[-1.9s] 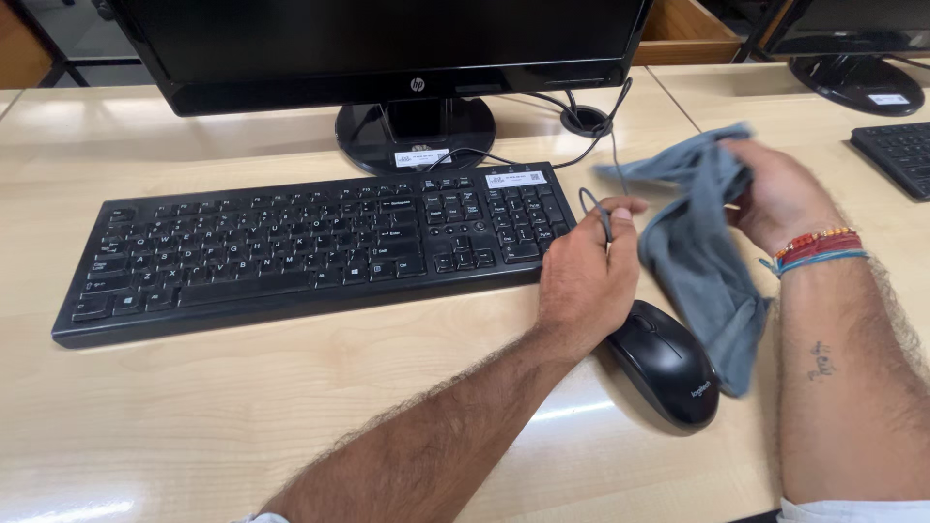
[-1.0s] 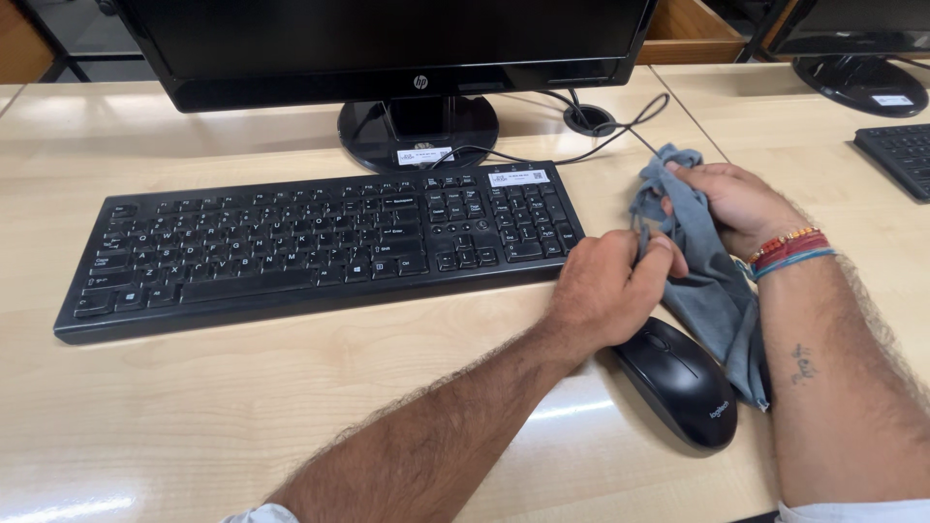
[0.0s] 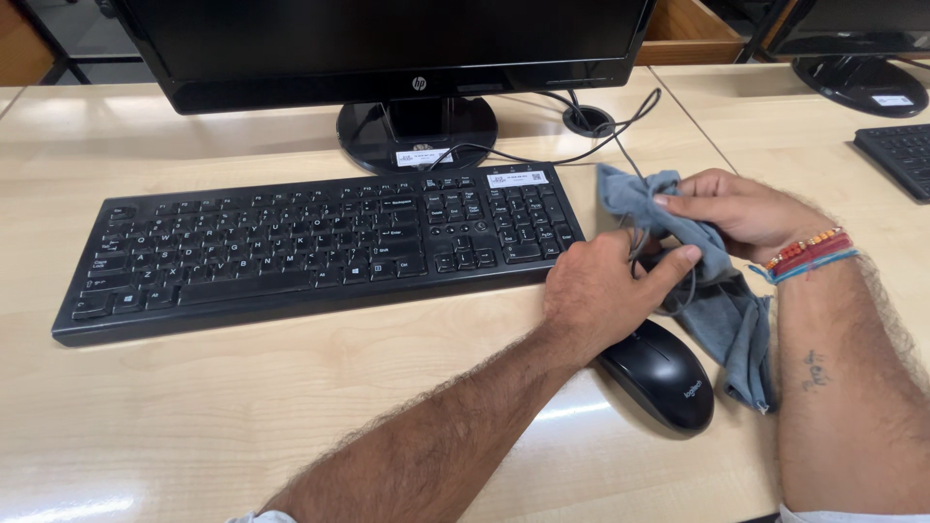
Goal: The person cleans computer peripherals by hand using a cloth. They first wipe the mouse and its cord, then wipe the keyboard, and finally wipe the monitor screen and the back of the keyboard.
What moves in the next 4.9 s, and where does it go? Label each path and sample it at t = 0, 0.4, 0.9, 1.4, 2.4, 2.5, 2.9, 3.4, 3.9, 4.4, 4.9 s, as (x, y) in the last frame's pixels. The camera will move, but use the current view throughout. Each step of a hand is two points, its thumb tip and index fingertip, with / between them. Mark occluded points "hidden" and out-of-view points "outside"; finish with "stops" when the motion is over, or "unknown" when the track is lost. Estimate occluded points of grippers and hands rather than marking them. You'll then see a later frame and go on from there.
blue-grey cloth: (702, 266) (698, 263) (693, 262) (696, 265) (706, 272) (703, 270) (694, 265) (693, 264) (697, 268) (718, 277) (721, 271)
grey mouse cord: (639, 240) (648, 241) (654, 257) (653, 248) (647, 246) (651, 247) (661, 263) (665, 261) (657, 257) (634, 236) (631, 234)
left hand: (692, 260)/(651, 273) (673, 264)/(641, 283) (679, 277)/(663, 283) (678, 276)/(664, 279) (672, 270)/(657, 278) (676, 272)/(662, 279) (684, 289)/(666, 288) (683, 289)/(662, 295) (675, 278)/(660, 287) (683, 266)/(636, 222) (680, 268)/(650, 223)
right hand: (664, 203)/(650, 227) (655, 185)/(645, 208) (657, 164)/(648, 188) (653, 180)/(640, 201) (663, 203)/(654, 226) (657, 186)/(647, 209) (651, 166)/(640, 187) (653, 182)/(640, 202) (643, 185)/(631, 208) (671, 209)/(669, 216) (702, 187)/(687, 199)

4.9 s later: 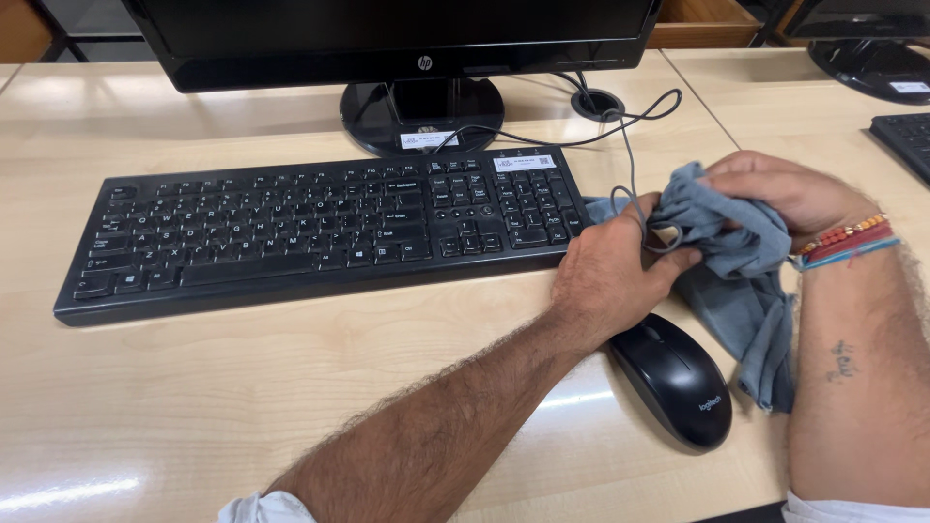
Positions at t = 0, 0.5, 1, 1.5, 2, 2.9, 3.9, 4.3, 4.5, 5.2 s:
blue-grey cloth: (732, 264) (742, 243) (708, 258) (704, 243) (719, 258) (709, 248) (724, 254) (710, 256) (705, 252) (717, 246)
grey mouse cord: (642, 225) (645, 223) (670, 231) (678, 240) (656, 221) (665, 239) (650, 229) (651, 230) (652, 231) (662, 246)
left hand: (693, 260)/(662, 214) (664, 238)/(669, 231) (685, 257)/(671, 252) (691, 263)/(694, 260) (677, 228)/(652, 217) (693, 256)/(658, 275) (682, 236)/(660, 249) (693, 251)/(658, 264) (683, 249)/(661, 256) (688, 274)/(659, 278)
right hand: (715, 178)/(699, 190) (745, 131)/(726, 145) (643, 178)/(642, 212) (665, 154)/(663, 182) (685, 180)/(670, 194) (673, 147)/(663, 167) (691, 176)/(685, 197) (646, 178)/(633, 193) (653, 168)/(646, 184) (714, 136)/(694, 155)

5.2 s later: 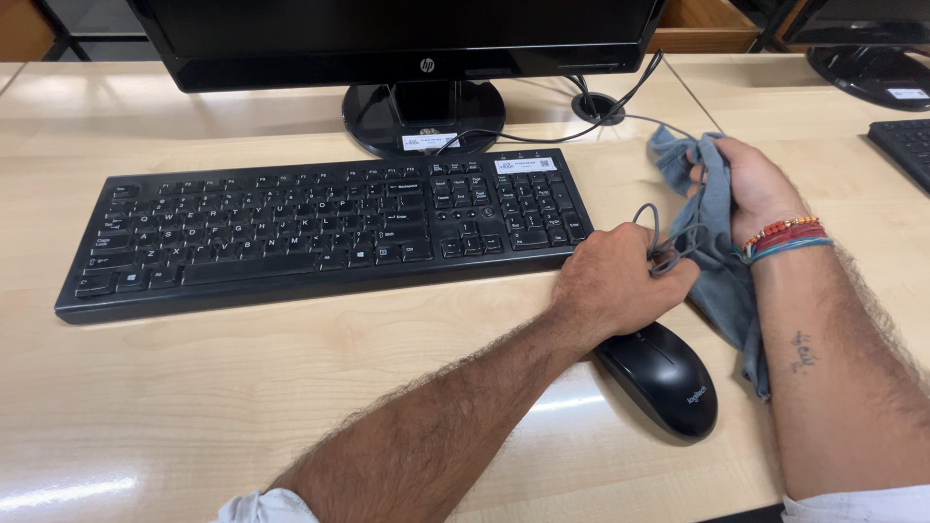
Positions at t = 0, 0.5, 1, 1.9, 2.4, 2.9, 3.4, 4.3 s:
blue-grey cloth: (715, 247) (709, 255) (713, 273) (704, 252) (708, 252) (712, 266) (716, 271) (718, 263)
grey mouse cord: (660, 247) (640, 225) (638, 207) (662, 229) (644, 220) (632, 213) (627, 225) (669, 243)
left hand: (686, 275)/(657, 279) (694, 232)/(652, 236) (675, 205)/(647, 203) (698, 227)/(682, 276) (681, 205)/(682, 250) (668, 205)/(646, 187) (653, 195)/(646, 191) (685, 267)/(679, 242)
right hand: (712, 138)/(693, 156) (669, 178)/(657, 195) (654, 201)/(652, 223) (686, 145)/(666, 166) (692, 146)/(677, 172) (665, 196)/(662, 212) (665, 231)/(686, 243) (653, 196)/(661, 227)

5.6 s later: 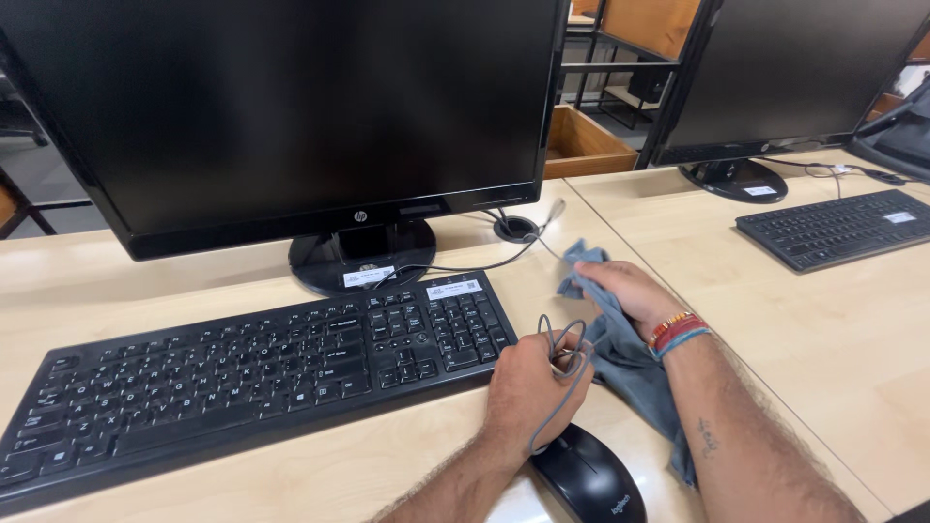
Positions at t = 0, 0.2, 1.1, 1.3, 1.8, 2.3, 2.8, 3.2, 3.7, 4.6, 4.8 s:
blue-grey cloth: (619, 346) (620, 352) (600, 318) (578, 290) (606, 320) (648, 349) (646, 349) (633, 355) (629, 346) (596, 329) (601, 326)
grey mouse cord: (564, 352) (565, 350) (603, 376) (606, 366) (599, 366) (587, 353) (577, 344) (572, 345) (579, 337) (571, 338) (580, 346)
left hand: (587, 364)/(581, 355) (589, 363)/(581, 353) (603, 385)/(588, 379) (600, 387)/(585, 385) (602, 381)/(588, 372) (592, 369)/(576, 372) (594, 347)/(554, 303) (602, 354)/(559, 321) (596, 349)/(572, 358) (590, 351)/(571, 363) (599, 361)/(574, 364)
right hand: (579, 264)/(574, 283) (565, 291)/(571, 306) (557, 243)/(556, 258) (538, 221)/(535, 236) (558, 264)/(560, 279) (602, 304)/(611, 311) (596, 297)/(601, 306) (581, 308)/(574, 322) (580, 303)/(573, 306) (554, 286)/(552, 302) (563, 271)/(555, 286)

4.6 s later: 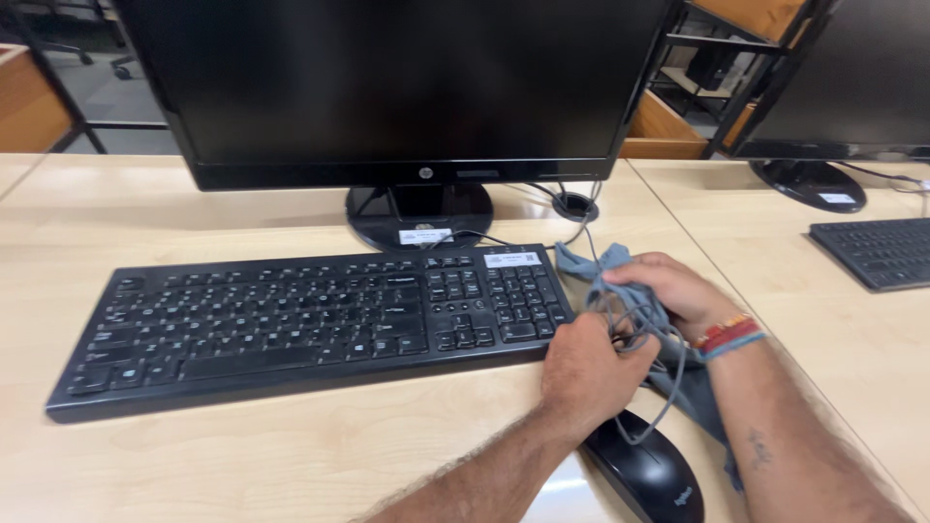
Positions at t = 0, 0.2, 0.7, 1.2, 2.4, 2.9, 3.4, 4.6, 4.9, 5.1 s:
blue-grey cloth: (651, 323) (653, 320) (663, 333) stops
grey mouse cord: (628, 328) (634, 337) stops
left hand: (653, 344)/(628, 353) (662, 356)/(629, 355) (653, 356)/(621, 360) (659, 361)/(624, 361) stops
right hand: (612, 273)/(607, 289) (621, 259)/(610, 273) (615, 261)/(608, 283) (612, 266)/(606, 284) (640, 245)/(612, 286) (626, 271)/(612, 276) (613, 270)/(605, 286) (630, 258)/(625, 276) (624, 284)/(621, 300) (622, 278)/(620, 294)

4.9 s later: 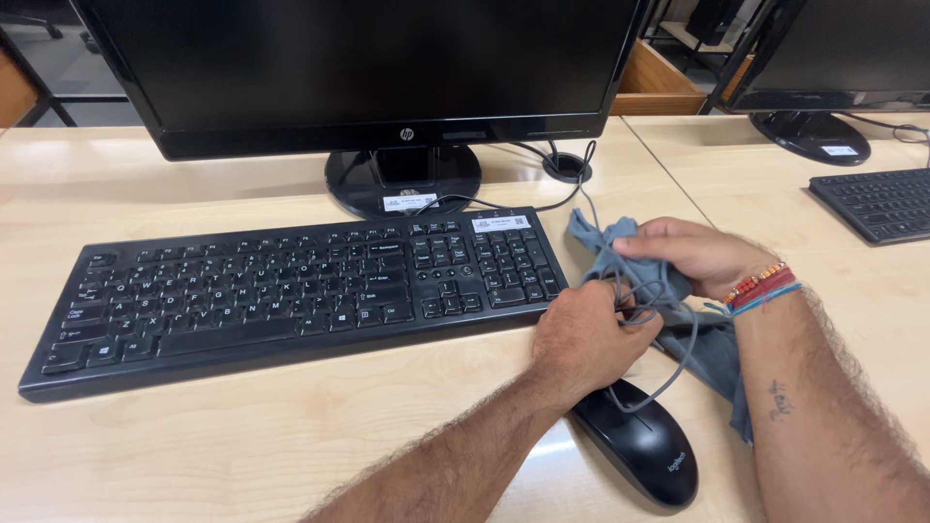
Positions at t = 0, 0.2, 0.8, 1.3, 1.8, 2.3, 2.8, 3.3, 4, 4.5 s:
blue-grey cloth: (666, 296) (663, 293) (660, 295) (656, 293) (649, 294) (647, 278) (665, 283) (653, 285) (655, 270) (647, 291)
right hand: (621, 243)/(618, 260) (619, 238)/(617, 254) (608, 242)/(611, 255) (611, 233)/(635, 252) (595, 234)/(591, 259) (627, 205)/(619, 223) (643, 204)/(633, 222) (616, 214)/(609, 234) (652, 198)/(641, 212) (609, 238)/(606, 262)

